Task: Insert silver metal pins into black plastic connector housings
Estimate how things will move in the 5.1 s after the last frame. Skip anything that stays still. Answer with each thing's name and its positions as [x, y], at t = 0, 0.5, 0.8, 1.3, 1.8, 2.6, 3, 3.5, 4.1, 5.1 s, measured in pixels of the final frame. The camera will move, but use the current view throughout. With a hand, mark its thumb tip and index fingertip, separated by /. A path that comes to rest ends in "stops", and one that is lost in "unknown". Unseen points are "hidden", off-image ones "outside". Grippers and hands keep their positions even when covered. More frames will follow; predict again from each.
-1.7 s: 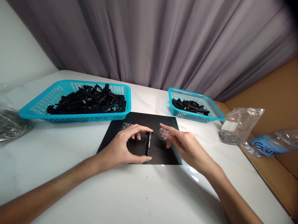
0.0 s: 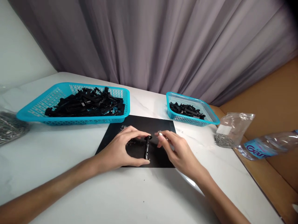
black plastic connector housing: hidden hidden hidden hidden [97, 89] [130, 130] [136, 133] [140, 136] [142, 142] [138, 129]
small white-tipped tool: [162, 136] [184, 111] [183, 115] [161, 131] [151, 136] hidden hidden hidden hidden [161, 144]
left hand: [148, 161]/[151, 137] [127, 120]/[127, 114] [87, 100]/[86, 102] [110, 107]/[105, 111] [100, 85]/[101, 90] [137, 143]/[137, 118] [141, 146]/[141, 123] [143, 149]/[145, 123] [143, 152]/[147, 128] [149, 138]/[140, 119]
right hand: [159, 140]/[154, 139] [182, 113]/[181, 109] [183, 117]/[181, 113] [163, 133]/[158, 130] [153, 138]/[150, 141] [144, 158]/[140, 152] [152, 145]/[151, 148] [149, 143]/[144, 145] [151, 142]/[142, 145] [150, 145]/[151, 141]

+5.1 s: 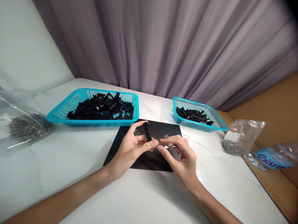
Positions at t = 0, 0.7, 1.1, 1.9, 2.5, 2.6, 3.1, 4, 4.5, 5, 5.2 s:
black plastic connector housing: [148, 132] [149, 132] [150, 134] [153, 145] [153, 147] [153, 147] [155, 151] [155, 149] [155, 152] stops
small white-tipped tool: [169, 147] [170, 146] [167, 147] hidden hidden hidden hidden hidden hidden [166, 158] [163, 157]
left hand: [159, 141]/[149, 122] [159, 142]/[151, 121] [159, 147]/[152, 124] [154, 152]/[160, 133] [151, 151]/[162, 134] [152, 152]/[163, 136] [154, 156]/[163, 140] [156, 159]/[164, 137] [155, 155]/[163, 141] [157, 156]/[167, 142] [155, 157]/[164, 142]
right hand: [159, 147]/[160, 144] [164, 144]/[161, 141] [159, 149]/[156, 146] [159, 152]/[156, 154] [160, 158]/[154, 157] [160, 159]/[153, 157] [163, 158]/[157, 164] [160, 159]/[157, 162] [162, 160]/[159, 165] [156, 163]/[157, 162] [153, 163]/[156, 161]

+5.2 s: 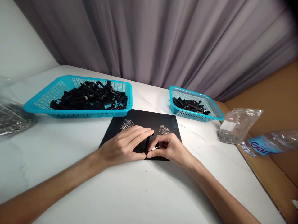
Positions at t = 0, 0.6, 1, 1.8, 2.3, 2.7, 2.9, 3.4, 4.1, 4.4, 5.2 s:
black plastic connector housing: [148, 144] [145, 137] [141, 130] [141, 130] [141, 131] [145, 132] [146, 132] [144, 133] [144, 131] [147, 135] [147, 139]
small white-tipped tool: [156, 148] [155, 143] [157, 141] [159, 139] [158, 151] [163, 136] [162, 135] [162, 136] [156, 139] [153, 140] [153, 140]
left hand: [148, 148]/[157, 133] [148, 145]/[149, 124] [146, 141]/[144, 119] [145, 140]/[144, 119] [145, 141]/[145, 120] [148, 144]/[148, 119] [150, 143]/[149, 118] [148, 144]/[147, 119] [151, 143]/[148, 123] [152, 149]/[153, 128] [147, 147]/[154, 126]
right hand: [145, 154]/[149, 152] [157, 143]/[151, 142] [161, 185]/[150, 179] [155, 143]/[153, 145] [155, 154]/[152, 154] [159, 138]/[158, 139] [158, 137]/[157, 138] [156, 138]/[153, 137] [160, 143]/[152, 140] [159, 150]/[152, 149] [151, 149]/[148, 150]

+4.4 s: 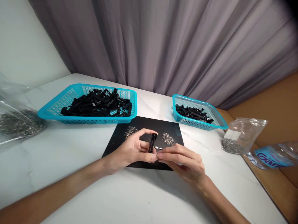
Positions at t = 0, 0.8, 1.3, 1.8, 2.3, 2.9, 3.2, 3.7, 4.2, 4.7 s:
black plastic connector housing: [153, 143] [153, 147] [153, 150] [153, 156] [152, 155] [149, 145] [149, 146] [148, 148] [148, 141] [145, 135]
small white-tipped tool: [159, 148] [159, 148] [159, 148] [160, 147] [159, 147] [161, 147] [159, 154] [157, 157] [182, 135] [184, 138]
left hand: [158, 158]/[158, 135] [152, 155]/[160, 134] [151, 155]/[162, 138] [152, 160]/[161, 147] [153, 161]/[161, 141] [153, 157]/[156, 132] [153, 159]/[156, 134] [153, 160]/[154, 140] [153, 152]/[153, 131] [150, 145]/[148, 125]
right hand: [165, 159]/[159, 158] [157, 158]/[154, 159] [159, 164]/[151, 166] [151, 166]/[154, 167] [153, 164]/[156, 163] [167, 147]/[164, 150] [165, 153]/[164, 156] [165, 156]/[160, 160] [174, 140]/[174, 136] [175, 141]/[169, 138]

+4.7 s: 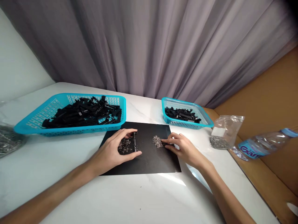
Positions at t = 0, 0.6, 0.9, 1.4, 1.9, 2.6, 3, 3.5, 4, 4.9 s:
black plastic connector housing: [135, 142] [136, 144] [143, 145] [137, 143] [137, 144] [146, 155] [147, 157] [147, 157] [150, 159] [150, 159]
small white-tipped tool: [173, 141] [176, 143] [168, 145] hidden hidden hidden [163, 152] [161, 151] [161, 156] hidden
left hand: [140, 152]/[138, 131] [141, 154]/[140, 134] [148, 157]/[144, 133] [144, 153]/[139, 128] [144, 154]/[141, 128] [150, 170]/[147, 137] [152, 172]/[149, 144] [152, 171]/[150, 144] [154, 171]/[152, 145] [155, 173]/[153, 146]
right hand: [166, 144]/[160, 142] [166, 141]/[167, 142] [157, 144]/[156, 146] [150, 150]/[148, 153] [150, 152]/[148, 155] [156, 150]/[154, 151] [156, 148]/[152, 148] [156, 148]/[150, 148] [156, 148]/[152, 149] [157, 153]/[151, 148]

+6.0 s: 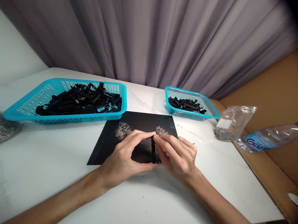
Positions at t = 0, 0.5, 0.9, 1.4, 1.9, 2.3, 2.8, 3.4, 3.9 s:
left hand: [156, 161]/[155, 135] [157, 162]/[154, 136] [154, 160]/[155, 136] [155, 156]/[156, 135] [153, 159]/[153, 136] [153, 162]/[153, 137] [153, 164]/[156, 140] stops
right hand: [159, 143]/[154, 139] [159, 142]/[156, 142] [158, 141]/[157, 144] [159, 137]/[160, 145] [158, 142]/[154, 145] [156, 138]/[155, 139] [154, 142]/[157, 144] [154, 143]/[157, 145] [157, 143]/[156, 142]

